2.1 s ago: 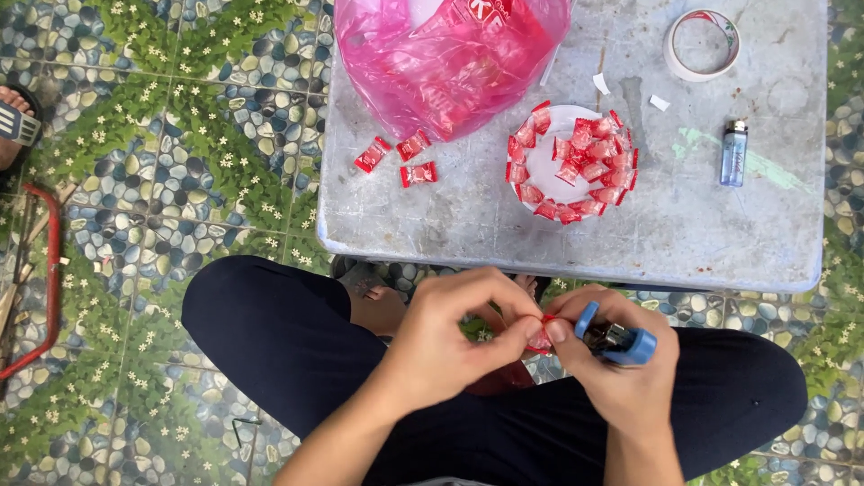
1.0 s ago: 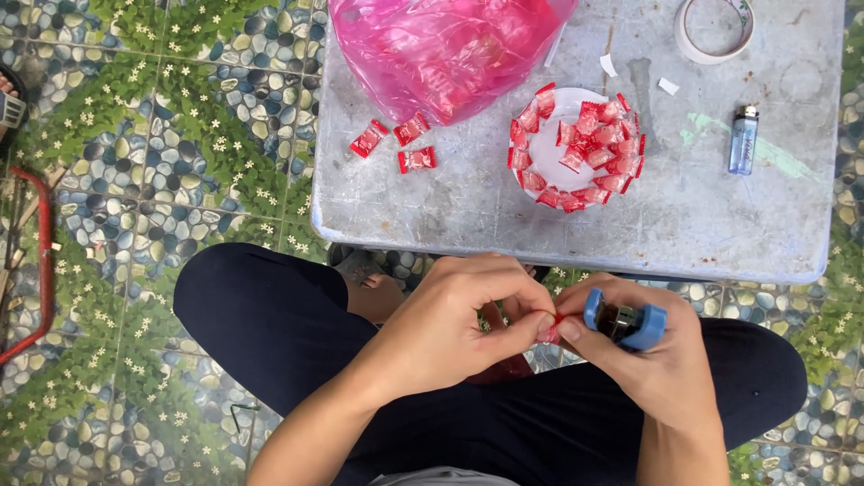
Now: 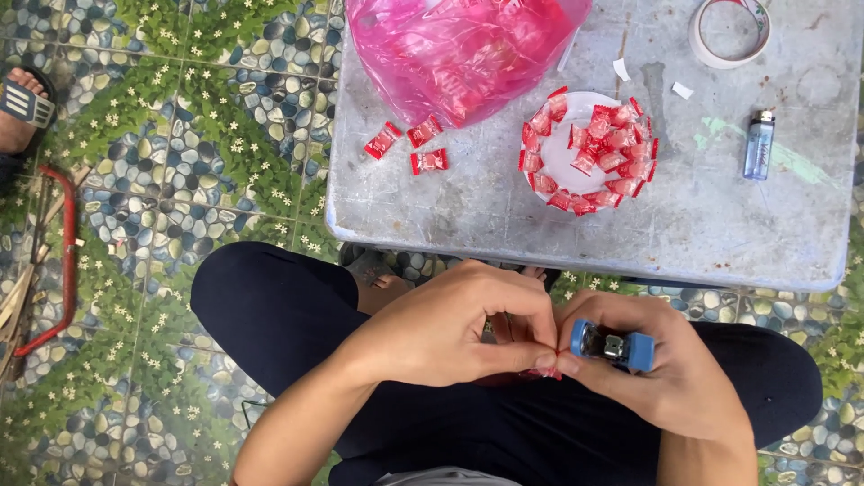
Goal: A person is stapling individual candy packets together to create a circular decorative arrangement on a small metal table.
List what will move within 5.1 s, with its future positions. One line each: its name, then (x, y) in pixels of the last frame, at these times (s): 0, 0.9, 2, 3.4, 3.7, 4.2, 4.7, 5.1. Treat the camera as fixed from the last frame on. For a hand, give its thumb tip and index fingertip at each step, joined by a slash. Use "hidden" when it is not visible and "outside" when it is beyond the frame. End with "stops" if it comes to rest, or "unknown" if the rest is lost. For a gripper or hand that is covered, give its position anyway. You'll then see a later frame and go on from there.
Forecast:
blue stapler: (613, 346) (623, 313) (636, 308) (641, 277) (639, 274) (652, 313) (658, 319) (665, 318)
red candy packet: (548, 369) (547, 332) (555, 312) (563, 302) (566, 302) (571, 303) (578, 301) (586, 298)
left hand: (557, 363)/(545, 366) (547, 319)/(553, 324) (551, 297)/(565, 293) (548, 305)/(550, 304) (548, 283)/(535, 288) (564, 295)/(574, 295) (571, 299)/(563, 306) (582, 289)/(579, 295)
right hand: (550, 358)/(560, 360) (553, 318)/(551, 318) (568, 302)/(559, 303) (573, 288)/(572, 288) (584, 263)/(586, 251) (584, 294)/(574, 304) (581, 300)/(584, 307) (587, 296)/(587, 304)

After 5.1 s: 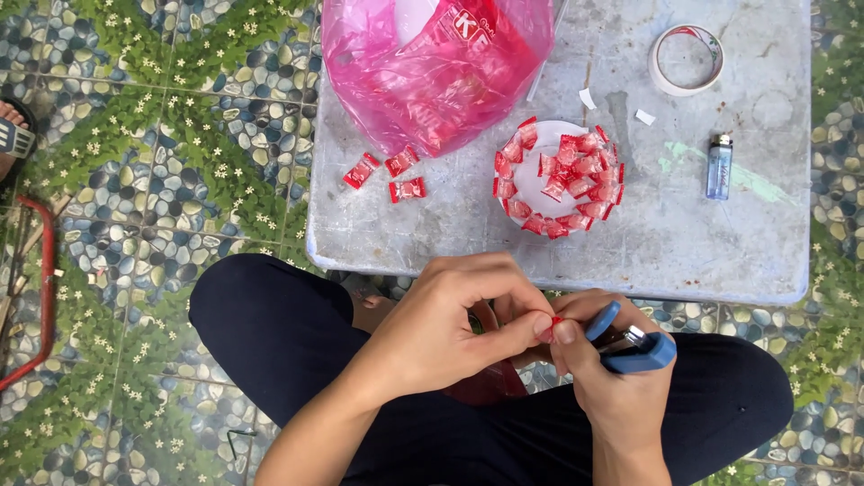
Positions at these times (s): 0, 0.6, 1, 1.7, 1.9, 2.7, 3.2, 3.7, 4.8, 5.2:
blue stapler: (630, 342) (623, 348) (606, 352) (611, 347) (612, 344) (630, 339) (630, 346) (634, 353) (616, 356) (599, 365)
red candy packet: (555, 325) (548, 335) (546, 324) (544, 307) (534, 311) (540, 327) (542, 338) (537, 339) (532, 345) (508, 328)
left hand: (549, 318)/(546, 324) (546, 329)/(533, 337) (543, 326)/(523, 326) (534, 301)/(539, 305) (527, 302)/(533, 309) (533, 319)/(529, 331) (537, 331)/(537, 342) (543, 343)/(541, 342) (521, 361)/(524, 324) (516, 336)/(523, 330)
right hand: (557, 322)/(558, 329) (549, 326)/(553, 337) (541, 335)/(552, 342) (544, 310)/(548, 321) (544, 314)/(546, 317) (549, 326)/(549, 326) (546, 338)/(556, 343) (561, 343)/(561, 346) (545, 347)/(544, 351) (533, 336)/(541, 347)

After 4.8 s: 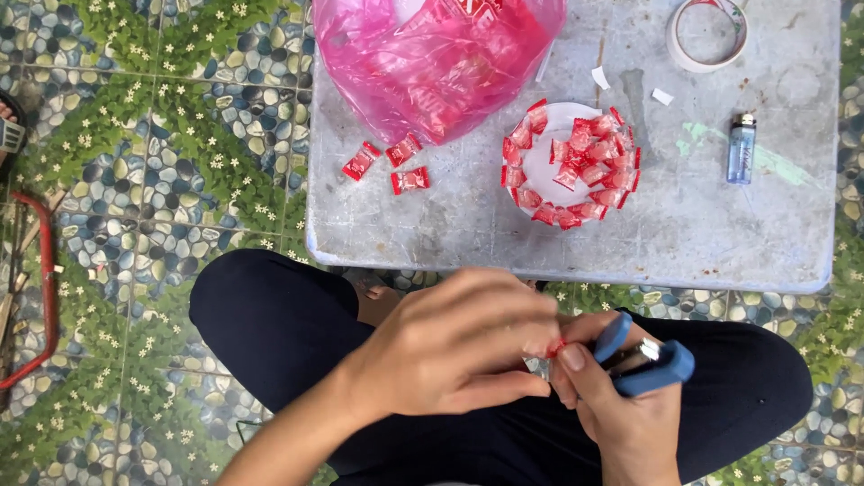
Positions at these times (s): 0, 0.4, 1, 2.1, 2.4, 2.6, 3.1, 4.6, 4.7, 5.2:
blue stapler: (643, 358) (624, 367) (634, 336) (591, 376) (588, 379) (592, 379) (590, 383) (558, 363) (581, 350) (578, 357)
red candy packet: (553, 348) (526, 328) (530, 323) (532, 345) (539, 351) (542, 352) (553, 359) hidden (527, 314) (536, 326)
left hand: (543, 368)/(547, 329) (537, 340)/(543, 331) (532, 333)/(546, 321) (529, 349)/(542, 335) (531, 362)/(554, 320) (524, 364)/(564, 317) (531, 363)/(562, 329) (516, 316)/(528, 333) (526, 328)/(557, 311) (539, 333)/(561, 314)
right hand: (566, 349)/(564, 351) (552, 336)/(561, 347) (561, 324)/(561, 327) (558, 412)/(587, 345) (556, 418)/(577, 349) (561, 419)/(583, 351) (556, 418)/(580, 353) (526, 364)/(547, 337) (548, 359)/(573, 325) (546, 380)/(581, 320)

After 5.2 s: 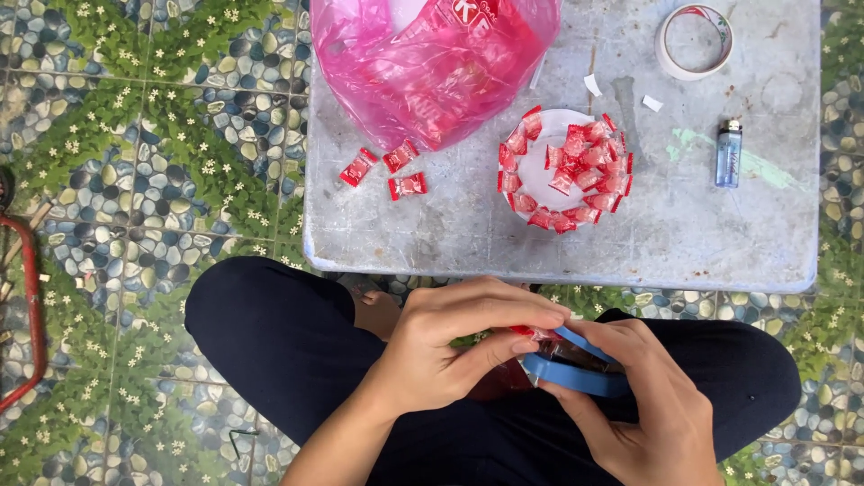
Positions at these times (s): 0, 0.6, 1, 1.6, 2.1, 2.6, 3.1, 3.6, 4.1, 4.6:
blue stapler: (575, 362) (661, 318) (632, 338) (651, 309) (755, 113) (616, 81) (596, 95) (599, 98) (602, 96) (701, 268)
red candy packet: (535, 332) (521, 292) (568, 301) (597, 272) (650, 116) (584, 98) (576, 113) stops
left hand: (537, 339)/(558, 320) (516, 299)/(529, 281) (568, 315)/(559, 296) (593, 277)/(584, 270) (505, 241)/(505, 219) (441, 208)/(445, 201) (456, 211)/(458, 208) (458, 213)/(462, 211) (447, 203)/(452, 203) (406, 199)/(400, 173)
right hand: (544, 384)/(577, 325) (670, 342)/(652, 290) (586, 326)/(597, 307) (604, 289)/(600, 289) (681, 108)/(713, 100) (598, 90)/(600, 75) (590, 105)/(592, 100) (594, 101)/(596, 101) (603, 105)/(597, 92) (666, 257)/(669, 256)

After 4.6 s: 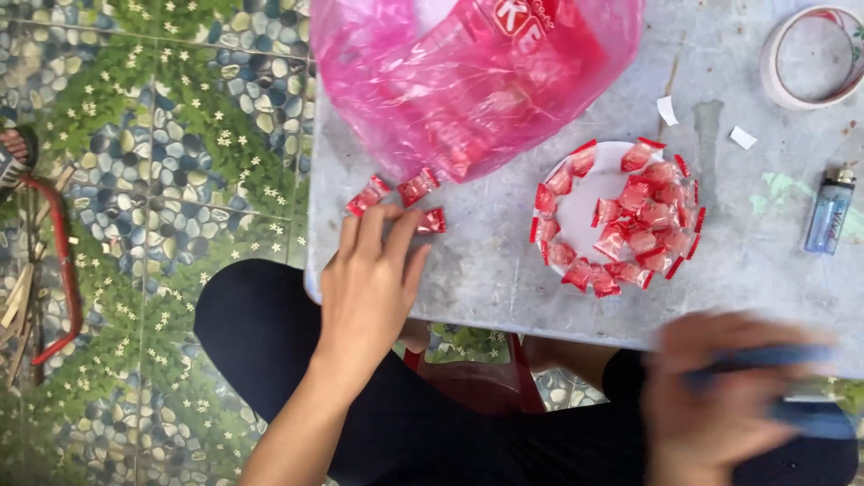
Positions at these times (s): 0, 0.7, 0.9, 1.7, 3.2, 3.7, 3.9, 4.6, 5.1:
blue stapler: (776, 389) (584, 375) (580, 396) (638, 449) outside outside outside outside outside
red candy packet: (428, 221) (507, 353) (521, 363) (551, 384) (572, 476) (571, 475) (574, 482) (580, 480) outside
left hand: (422, 246)/(417, 217) (507, 386)/(497, 368) (510, 385)/(511, 378) (558, 422)/(557, 390) outside outside outside outside outside
right hand: (733, 371)/(734, 354) (530, 352)/(531, 348) (527, 368)/(531, 380) (571, 408)/(565, 391) outside outside/(579, 479) (582, 485)/(587, 482) outside outside

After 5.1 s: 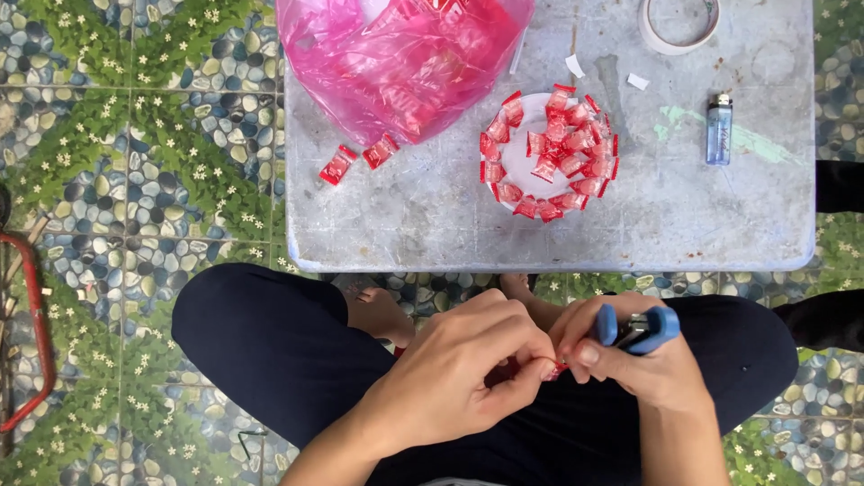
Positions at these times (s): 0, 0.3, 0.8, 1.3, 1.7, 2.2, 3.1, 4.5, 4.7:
blue stapler: (637, 328) (631, 334) (627, 356) (624, 350) (629, 359) (647, 365) (658, 377) (632, 364) (626, 364)
red candy packet: (556, 367) (558, 366) (559, 366) (548, 363) (538, 326) (546, 341) (561, 355) (541, 343) (540, 339)
left hand: (549, 361)/(543, 368) (548, 358)/(540, 365) (545, 355)/(537, 362) (556, 351)/(549, 355) (557, 325)/(564, 322) (558, 333)/(563, 335) (570, 352)/(576, 348) (549, 359)/(563, 332) (553, 351)/(564, 342)
right hand: (573, 356)/(566, 359) (565, 364)/(562, 360) (553, 371)/(564, 364) (553, 357)/(567, 359) (566, 331)/(568, 334) (574, 341)/(572, 340) (582, 350)/(578, 355) (566, 347)/(571, 358) (566, 347)/(571, 356)

